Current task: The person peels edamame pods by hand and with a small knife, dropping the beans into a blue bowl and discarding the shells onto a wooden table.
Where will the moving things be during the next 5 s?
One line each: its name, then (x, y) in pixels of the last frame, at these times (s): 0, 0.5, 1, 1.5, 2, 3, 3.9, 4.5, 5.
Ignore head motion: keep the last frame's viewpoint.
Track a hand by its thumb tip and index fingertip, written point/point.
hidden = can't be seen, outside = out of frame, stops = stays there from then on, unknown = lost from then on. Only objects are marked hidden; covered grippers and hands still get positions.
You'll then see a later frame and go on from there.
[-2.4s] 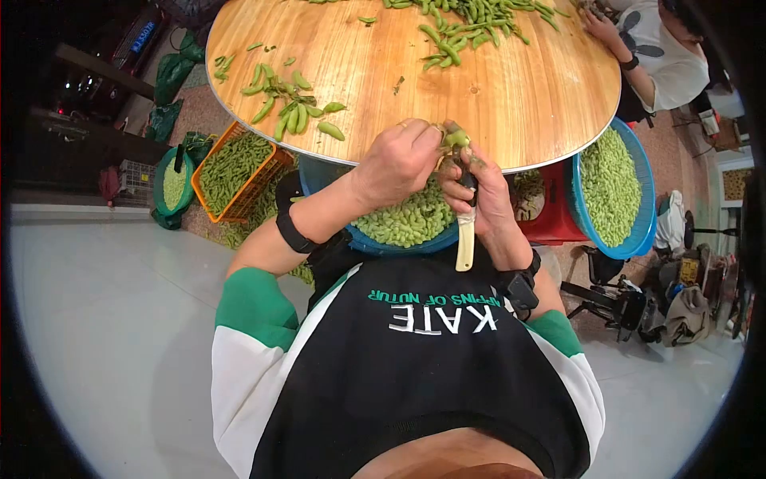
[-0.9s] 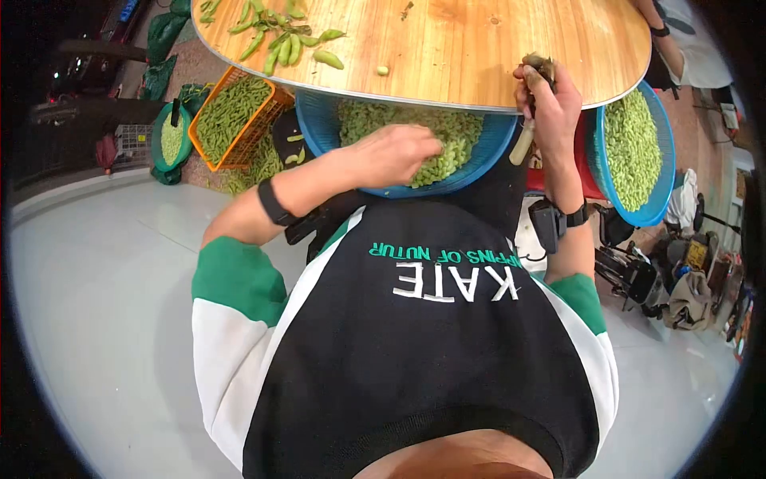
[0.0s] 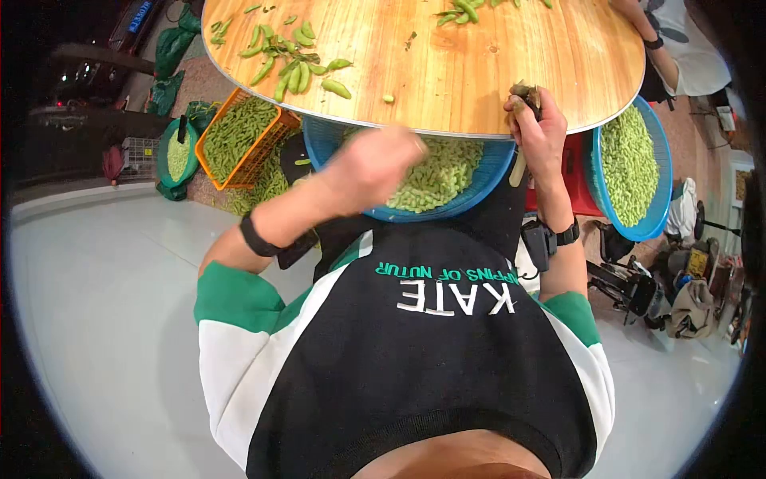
small knife with cream handle: (522, 151) (524, 154) (525, 154) (529, 155) (495, 167) (495, 178) hidden hidden hidden
green edamame pod: hidden hidden (458, 12) (475, 24) (481, 75) (485, 82) (464, 114) (444, 134) (406, 85)
left hand: (391, 153)/(412, 145) (388, 114)/(397, 108) (437, 97)/(453, 93) (456, 17)/(465, 13) (470, 86)/(474, 88) (470, 91)/(466, 80) (472, 132)/(480, 121) (442, 154)/(453, 141) (368, 60)/(383, 47)
right hand: (516, 100)/(512, 93) (518, 100)/(515, 94) (522, 102)/(517, 91) (532, 101)/(522, 82) (494, 97)/(473, 88) (505, 95)/(479, 78) (489, 126)/(502, 107) (474, 145)/(487, 134) (445, 171)/(443, 151)

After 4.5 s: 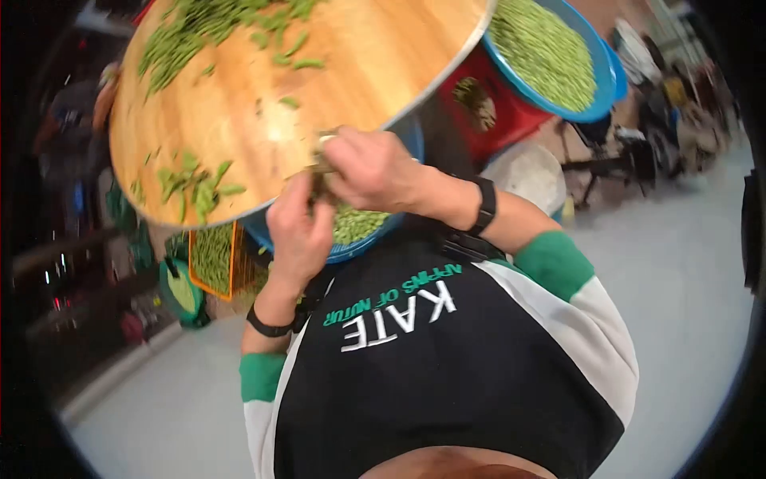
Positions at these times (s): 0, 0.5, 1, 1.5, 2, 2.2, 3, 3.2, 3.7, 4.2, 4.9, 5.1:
small knife with cream handle: hidden hidden (381, 174) (364, 192) (370, 184) (383, 170) (366, 201) (364, 201) (366, 198) (368, 189) (347, 178) (372, 184)
green edamame pod: (318, 174) (267, 155) (226, 141) (226, 141) (226, 141) (226, 141) (226, 141) (226, 141) (226, 141) (226, 141) hidden hidden
short edamame pod: (290, 102) (290, 102) (317, 103) (317, 128) (324, 134) (323, 136) (318, 144) (316, 145) (322, 149) (310, 147) hidden hidden
pile of empty edamame shells: (195, 188) (195, 188) (195, 188) (195, 188) (195, 188) (195, 188) (195, 188) (195, 188) (195, 188) (195, 188) (159, 215) hidden
left hand: (318, 197)/(319, 181) (221, 166)/(223, 147) (298, 114)/(297, 115) (297, 141)/(302, 144) (298, 140)/(304, 140) (233, 154)/(232, 146) (304, 161)/(306, 160) (302, 163)/(304, 160) (300, 168)/(303, 161) (297, 157)/(298, 156) (193, 174)/(176, 168) (170, 192)/(155, 193)
right hand: (336, 171)/(333, 157) (336, 205)/(319, 194) (343, 125)/(325, 111) (324, 145)/(304, 139) (328, 153)/(313, 130) (343, 136)/(328, 117) (326, 161)/(308, 154) (324, 162)/(304, 150) (327, 164)/(304, 151) (328, 167)/(315, 144) (328, 187)/(318, 176) (334, 172)/(326, 163)

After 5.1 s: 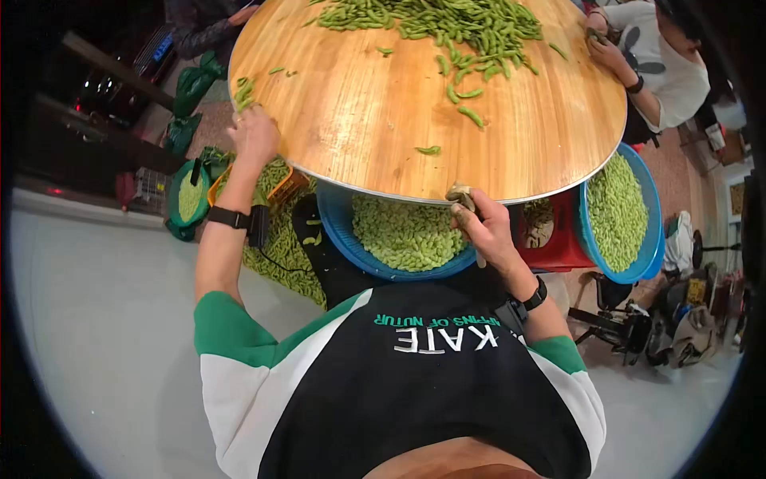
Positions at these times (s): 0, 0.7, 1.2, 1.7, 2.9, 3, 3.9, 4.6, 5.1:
small knife with cream handle: (475, 237) (492, 230) (472, 240) (474, 244) (484, 199) (477, 205) hidden hidden (488, 229)
green edamame pod: (472, 116) (469, 135) (457, 166) (457, 175) (460, 182) (458, 187) (436, 222) (312, 104) (312, 104)
green edamame pod: (451, 93) (451, 93) (451, 93) (451, 93) (451, 93) (451, 93) (451, 93) (451, 93) (459, 128)
left hand: (283, 115)/(269, 104) (458, 137)/(459, 137) (446, 172)/(445, 179) (441, 168)/(456, 172) (442, 199)/(438, 196) (443, 204)/(439, 202) (426, 236)/(432, 217) (426, 87)/(439, 83) (451, 133)/(453, 132)
right hand: (455, 210)/(452, 200) (506, 176)/(493, 161) (473, 183)/(456, 182) (476, 185)/(459, 182) (461, 190)/(473, 164) (462, 192)/(470, 167) (450, 224)/(457, 210) (453, 235)/(453, 222) (491, 177)/(478, 159)

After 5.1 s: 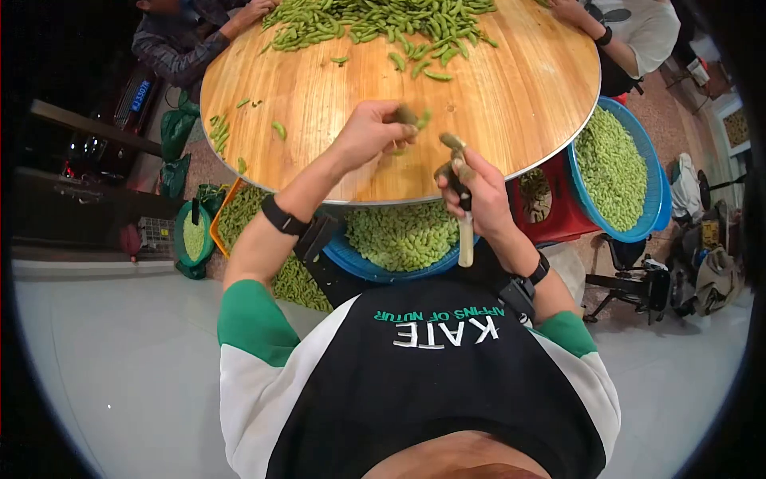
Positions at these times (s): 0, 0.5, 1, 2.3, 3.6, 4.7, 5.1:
small knife with cream handle: (466, 218) (456, 225) (459, 233) (443, 188) (467, 209) (462, 228) (456, 227)
green edamame pod: (420, 121) (428, 151) (430, 164) (421, 175) hidden hidden hidden
green edamame pod: (438, 75) (438, 75) (438, 75) (438, 75) (443, 138) (436, 152) (438, 146)
left hand: (411, 128)/(413, 127) (417, 163)/(420, 162) (418, 168)/(427, 166) (414, 186)/(411, 185) (429, 145)/(430, 150) (425, 160)/(424, 157) (420, 159)/(427, 167)
right hand: (458, 164)/(442, 149) (443, 170)/(427, 161) (451, 170)/(435, 168) (432, 179)/(432, 159) (461, 150)/(443, 134) (454, 162)/(438, 155) (451, 164)/(434, 151)

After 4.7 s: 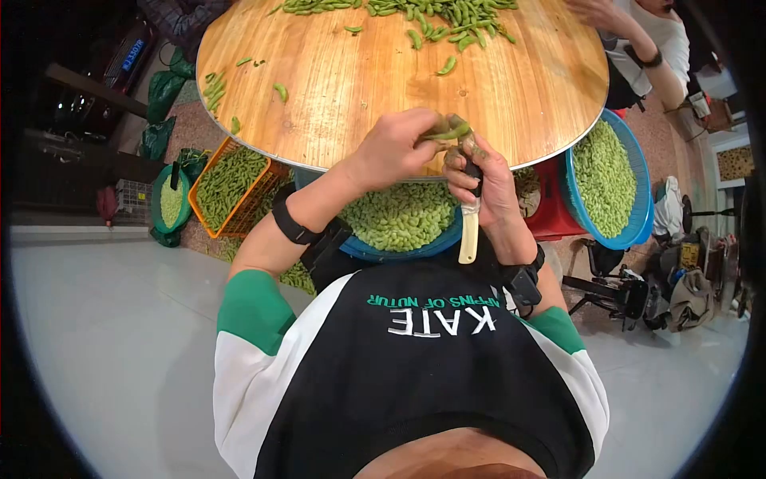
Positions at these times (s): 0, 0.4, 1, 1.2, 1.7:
small knife with cream handle: (472, 211) (467, 209) (472, 164) (474, 186) (457, 203)
green edamame pod: (452, 132) (454, 127) (446, 154) (428, 150) (430, 156)
left hand: (443, 137)/(441, 135) (438, 136)/(443, 145) (432, 166)/(427, 162) (421, 166)/(419, 164) (420, 170)/(417, 168)
right hand: (471, 144)/(456, 135) (470, 146)/(452, 130) (457, 154)/(454, 142) (453, 155)/(450, 145) (438, 164)/(437, 163)

